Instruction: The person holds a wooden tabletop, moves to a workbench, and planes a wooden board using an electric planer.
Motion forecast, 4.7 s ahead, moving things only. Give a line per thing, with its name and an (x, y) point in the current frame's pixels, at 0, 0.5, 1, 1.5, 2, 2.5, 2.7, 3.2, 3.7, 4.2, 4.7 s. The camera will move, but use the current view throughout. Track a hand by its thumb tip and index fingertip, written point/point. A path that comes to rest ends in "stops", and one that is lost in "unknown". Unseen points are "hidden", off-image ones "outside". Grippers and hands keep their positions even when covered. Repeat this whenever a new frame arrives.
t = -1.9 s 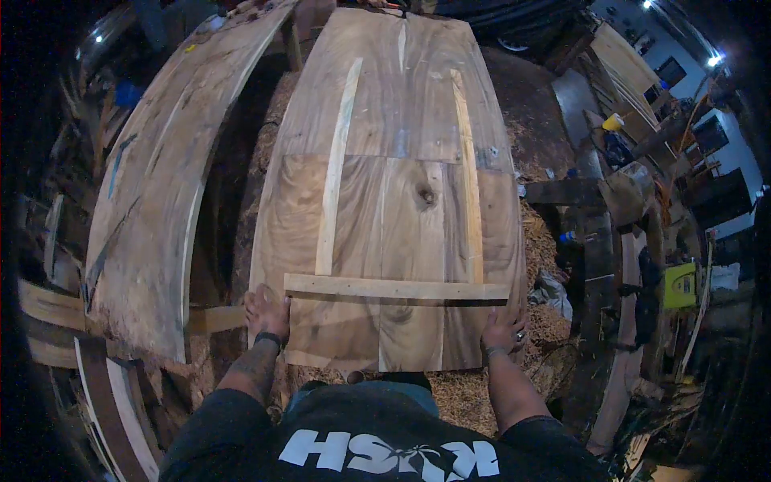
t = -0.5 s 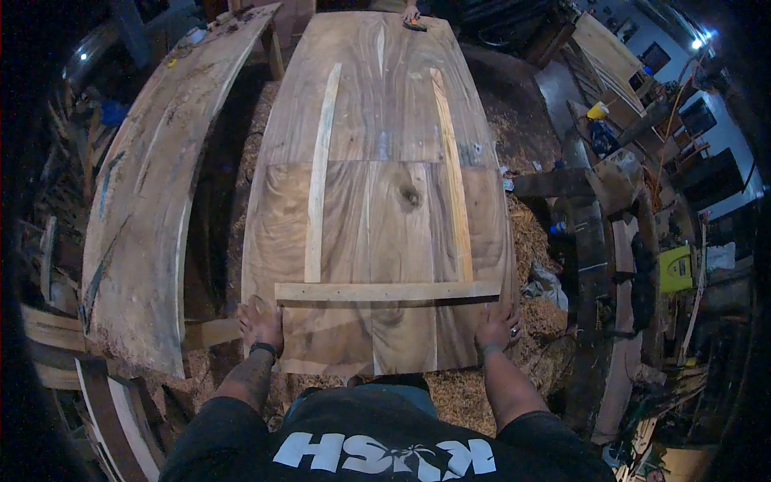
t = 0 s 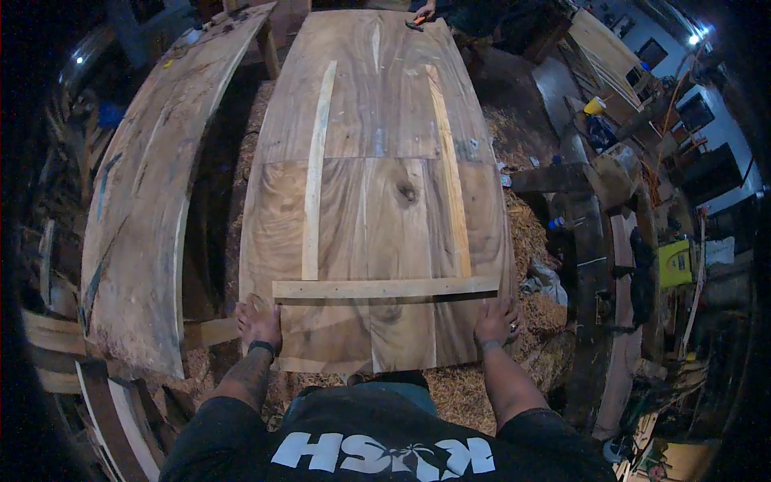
left hand: (276, 310)/(247, 296) (275, 311)/(244, 299) (293, 390)/(274, 362) (292, 461)/(286, 455) outside outside outside outside outside outside outside
right hand: (486, 306)/(512, 298) (488, 307)/(511, 302) (353, 414)/(345, 398) (330, 404)/(323, 387) (343, 423)/(337, 416) (295, 428)/(294, 424) (266, 459)/(260, 447) (249, 460)/(247, 454) outside outside outside

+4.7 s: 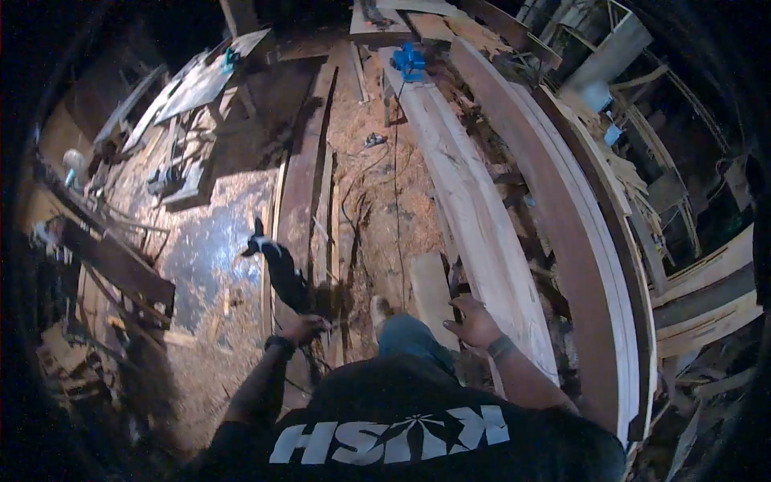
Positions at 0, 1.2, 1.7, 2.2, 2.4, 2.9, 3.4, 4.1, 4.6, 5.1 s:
blue electric planer: (408, 61) (408, 61) (409, 62) (407, 77) (412, 82) (418, 81) (422, 84) (438, 94) (440, 99) (442, 108)
left hand: (324, 330)/(327, 327) (400, 71)/(402, 71) (413, 50)/(412, 55) (402, 67)/(399, 79) (410, 74)/(405, 85) (418, 74)/(414, 85) (425, 78)/(418, 91) (445, 87)/(437, 100) (445, 90)/(437, 103) (446, 99)/(439, 112)
right hand: (448, 324)/(453, 303) (480, 190)/(499, 195) (483, 189)/(501, 201) (483, 186)/(501, 198) (483, 192)/(501, 202) (483, 183)/(502, 197) (485, 187)/(503, 200) (483, 185)/(502, 201) (498, 217)/(518, 229) (501, 215)/(520, 228)

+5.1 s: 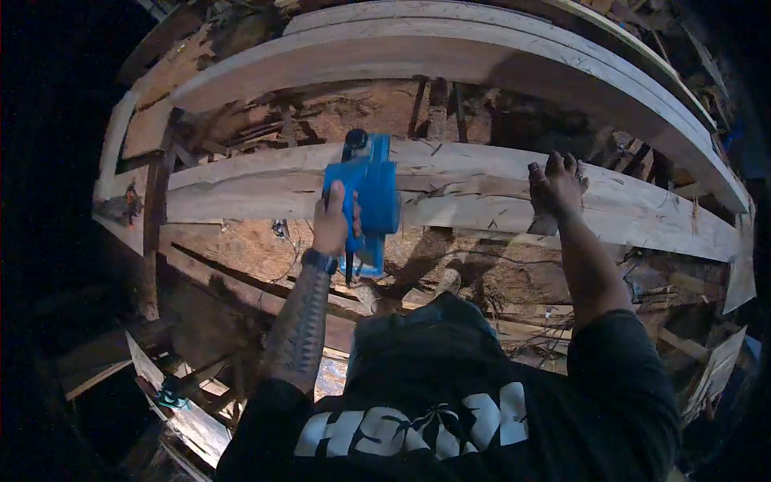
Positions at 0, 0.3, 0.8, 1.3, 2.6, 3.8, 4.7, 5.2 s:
blue electric planer: (364, 200) (387, 220) (399, 223) (433, 222) (396, 204) (362, 196) (283, 207) (297, 216)
left hand: (336, 181)/(355, 199) (359, 201)/(375, 220) (374, 199)/(389, 218) (405, 202)/(418, 221) (370, 187)/(379, 207) (349, 179)/(357, 199) (260, 193)/(279, 208) (272, 205)/(293, 219)

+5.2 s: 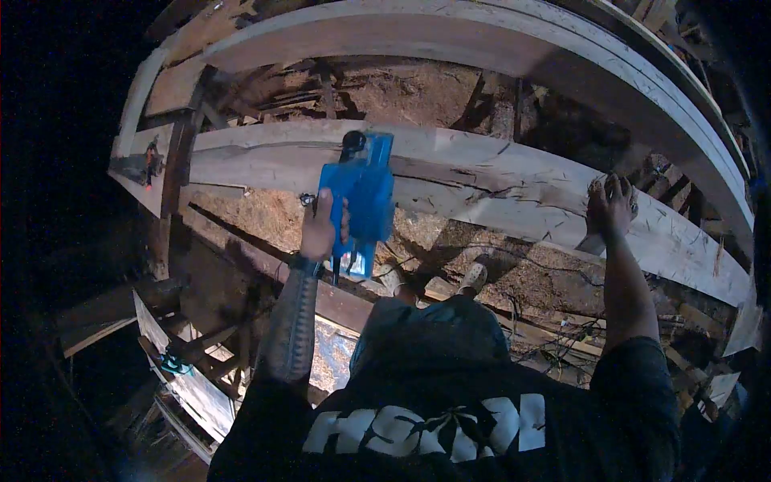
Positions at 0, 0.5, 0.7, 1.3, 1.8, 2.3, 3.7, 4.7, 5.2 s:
blue electric planer: (358, 202) (377, 212) (390, 181) (425, 178) (436, 184) (436, 197) (491, 232) (510, 234) (531, 226)
left hand: (324, 184)/(345, 202) (345, 190)/(363, 211) (361, 156)/(376, 179) (401, 149)/(414, 174) (415, 154)/(425, 181) (409, 170)/(421, 194) (477, 205)/(479, 228) (498, 211)/(499, 235) (514, 203)/(515, 225)
right hand: (600, 187)/(615, 174) (600, 188)/(615, 174) (600, 187)/(615, 173) (598, 186)/(613, 172) (597, 187)/(612, 173) (598, 187)/(613, 173) (637, 201)/(652, 188) (646, 207)/(662, 202) (645, 205)/(661, 200)

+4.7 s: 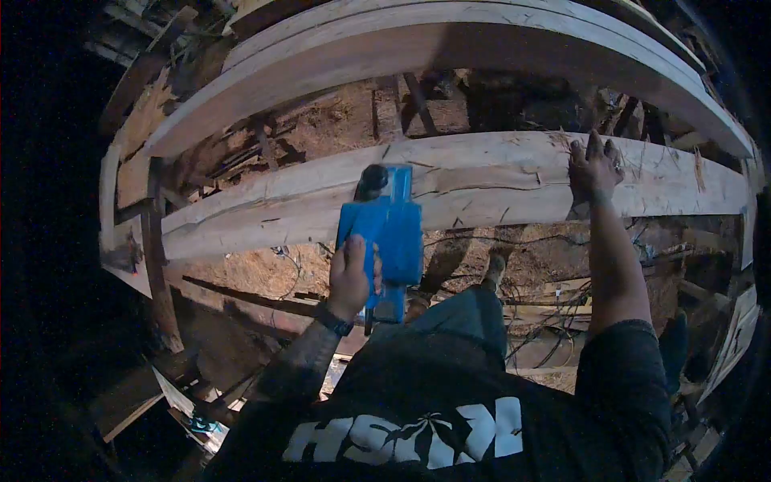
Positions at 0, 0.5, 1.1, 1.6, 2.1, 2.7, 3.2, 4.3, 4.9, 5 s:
blue electric planer: (382, 241) (404, 226) (444, 234) (459, 216) (477, 216) (506, 240) (514, 230) (520, 225) (447, 239) (436, 239)
left hand: (355, 225)/(375, 244) (366, 212)/(389, 229) (406, 219)/(425, 236) (432, 198)/(449, 221) (458, 205)/(469, 225) (477, 220)/(487, 233) (486, 202)/(498, 222) (514, 211)/(509, 230) (425, 229)/(433, 245) (413, 230)/(422, 246)
right hand: (578, 147)/(598, 133) (575, 146)/(597, 132) (576, 145)/(596, 133) (577, 146)/(598, 133) (578, 145)/(598, 133) (593, 156)/(604, 135) stops

